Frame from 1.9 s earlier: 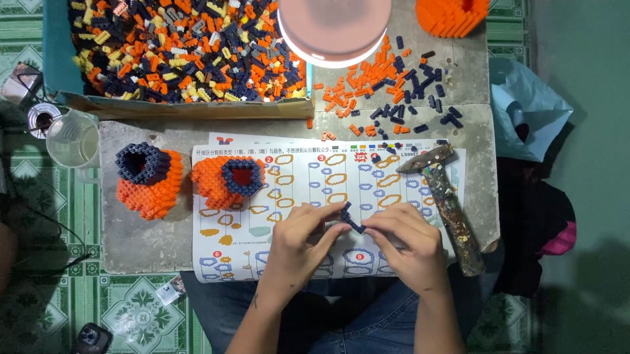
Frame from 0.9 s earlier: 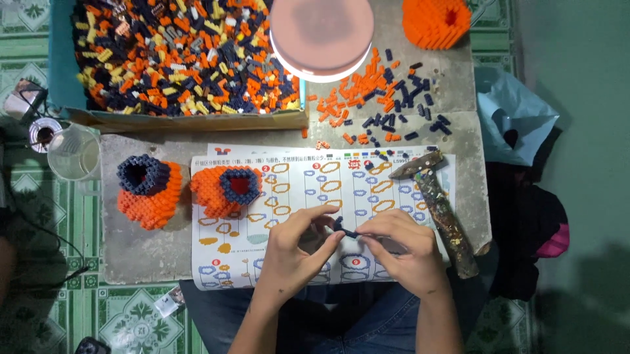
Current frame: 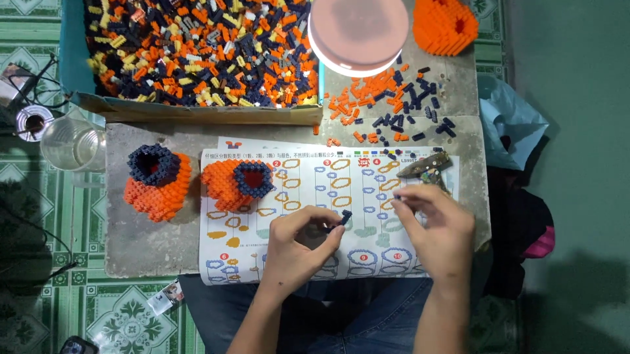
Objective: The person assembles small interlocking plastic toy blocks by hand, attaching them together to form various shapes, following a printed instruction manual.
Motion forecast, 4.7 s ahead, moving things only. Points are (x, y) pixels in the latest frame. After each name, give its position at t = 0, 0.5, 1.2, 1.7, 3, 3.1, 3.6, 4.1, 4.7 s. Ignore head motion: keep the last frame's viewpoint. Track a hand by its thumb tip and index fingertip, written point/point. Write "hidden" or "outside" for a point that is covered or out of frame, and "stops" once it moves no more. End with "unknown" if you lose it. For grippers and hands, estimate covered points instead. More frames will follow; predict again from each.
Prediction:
navy block assembly: (342, 219) (346, 220) (348, 221) (347, 223) (358, 217) stops
small navy block: (398, 198) (380, 233) hidden hidden hidden hidden hidden hidden hidden
left hand: (340, 233)/(338, 222) (343, 237)/(344, 219) (342, 238)/(344, 220) (341, 240)/(343, 223) (348, 231)/(356, 212) (344, 227)/(350, 215) (351, 229)/(351, 221) stops
right hand: (394, 207)/(399, 193) (383, 241)/(383, 226) (355, 234)/(355, 221) (355, 234)/(355, 222) (370, 238)/(368, 225) (370, 236)/(368, 223) (371, 233)/(368, 222) (370, 233)/(367, 222) (370, 235)/(370, 207)

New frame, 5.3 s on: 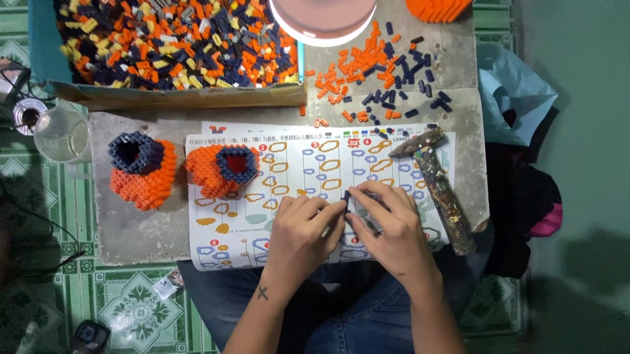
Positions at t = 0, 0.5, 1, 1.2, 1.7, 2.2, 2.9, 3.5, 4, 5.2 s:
navy block assembly: (348, 200) (345, 199) (344, 200) (347, 201) (343, 198) (322, 200) (344, 212) (342, 215) (344, 210) (340, 200)
small navy block: hidden hidden hidden hidden (383, 95) (384, 113) (363, 221) hidden hidden hidden
left hand: (342, 210)/(346, 202) (343, 211)/(343, 207) (345, 216)/(344, 198) (346, 215)/(346, 203) (347, 213)/(341, 187) (329, 212)/(312, 196) (346, 226)/(340, 210) (350, 228)/(343, 210) (350, 226)/(336, 186) (332, 211)/(330, 200)
right hand: (347, 215)/(347, 190) (349, 215)/(346, 192) (379, 204)/(374, 194) (401, 149)/(402, 146) (386, 99)/(380, 93) (387, 121)/(381, 103) (364, 231)/(367, 212) (363, 229)/(368, 209) (363, 227)/(368, 207) (356, 230)/(349, 213)

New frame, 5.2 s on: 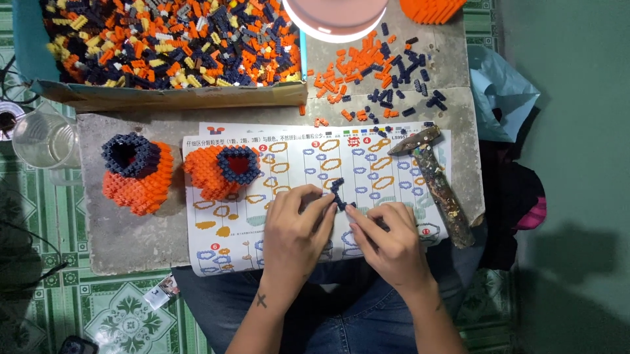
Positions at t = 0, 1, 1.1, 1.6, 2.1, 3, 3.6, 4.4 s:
navy block assembly: (339, 197) (342, 198) (345, 196) (348, 204) (348, 207) (344, 198) stops
paint-speckled hammer: (436, 179) (436, 179) (436, 179) (435, 169) (447, 176) (448, 172) stops
small navy block: hidden hidden hidden hidden hidden (388, 127) (386, 192) (350, 196)
left hand: (331, 208)/(329, 196) (332, 200)/(326, 178) (338, 189)/(330, 176) (340, 194)/(339, 181) (339, 197)/(340, 187) (339, 198)/(341, 183) (338, 205)/(340, 184) (344, 212)/(344, 189)
right hand: (356, 227)/(348, 209) (368, 218)/(364, 205) (370, 217)/(363, 199) (418, 176)/(428, 143) (439, 188)/(445, 159) (397, 132)/(392, 120) (388, 203)/(393, 190) (349, 210)/(353, 194)

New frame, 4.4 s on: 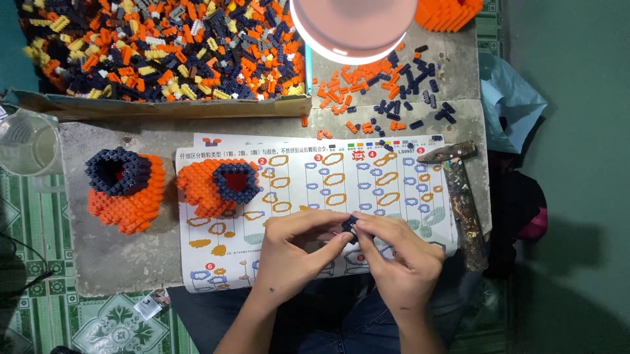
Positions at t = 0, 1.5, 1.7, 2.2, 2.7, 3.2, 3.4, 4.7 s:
small navy block: hidden hidden hidden hidden (396, 173) (370, 221) (358, 222) hidden
left hand: (348, 241)/(349, 215) (352, 246)/(356, 228) (347, 245)/(356, 230) (341, 234)/(350, 218) (343, 231)/(347, 219) stops
right hand: (353, 237)/(359, 221) (360, 246)/(366, 228) (358, 243)/(364, 231) (412, 190)/(413, 175) (399, 186)/(401, 170) (377, 235)/(379, 214) (365, 235)/(367, 218) (356, 230)/(361, 217)

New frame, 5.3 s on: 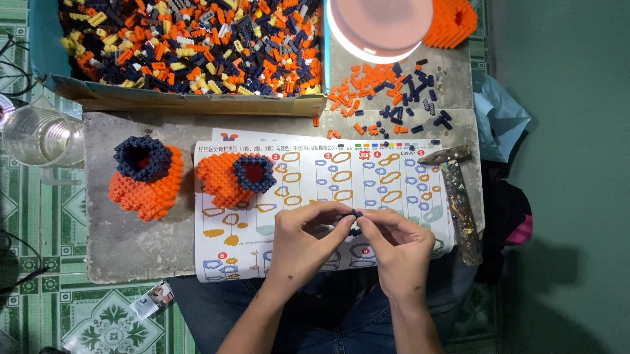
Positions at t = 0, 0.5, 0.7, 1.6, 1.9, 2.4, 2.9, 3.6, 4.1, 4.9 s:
small navy block: hidden hidden hidden (361, 110) (384, 117) (408, 227) (397, 222) (384, 222) (367, 225) hidden
right hand: (361, 226)/(362, 213) (361, 224)/(363, 215) (363, 224)/(364, 215) (361, 113)/(362, 108) (390, 123)/(383, 120) (410, 237)/(412, 222) (397, 232)/(398, 218) (386, 234)/(388, 217) (371, 236)/(372, 222) (366, 234)/(369, 222)

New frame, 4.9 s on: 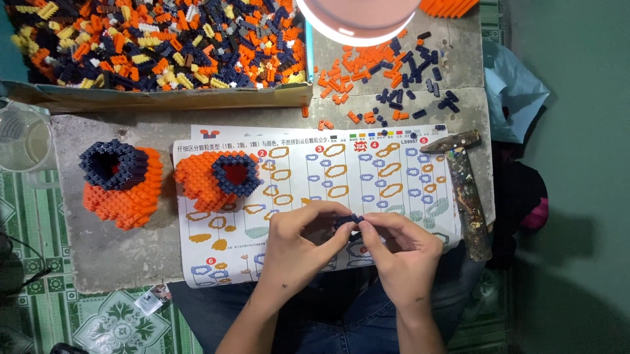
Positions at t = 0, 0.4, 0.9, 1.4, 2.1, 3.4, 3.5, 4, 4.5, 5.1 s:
navy block assembly: (351, 224) (354, 214) (352, 216) (359, 222) (363, 221) stops
small navy block: hidden hidden hidden hidden (388, 198) (365, 202) (364, 202) (365, 203) hidden hidden
left hand: (349, 232)/(350, 214) (345, 224)/(348, 203) (345, 222)/(348, 206) (355, 225)/(359, 204) stops
right hand: (363, 231)/(366, 218) (365, 224)/(369, 210) (368, 222)/(361, 206) (415, 128)/(411, 114) (400, 209)/(388, 198) (374, 216)/(370, 198) (374, 217)/(370, 199) (376, 218)/(371, 200) (376, 218)/(369, 201) (379, 225)/(369, 206)

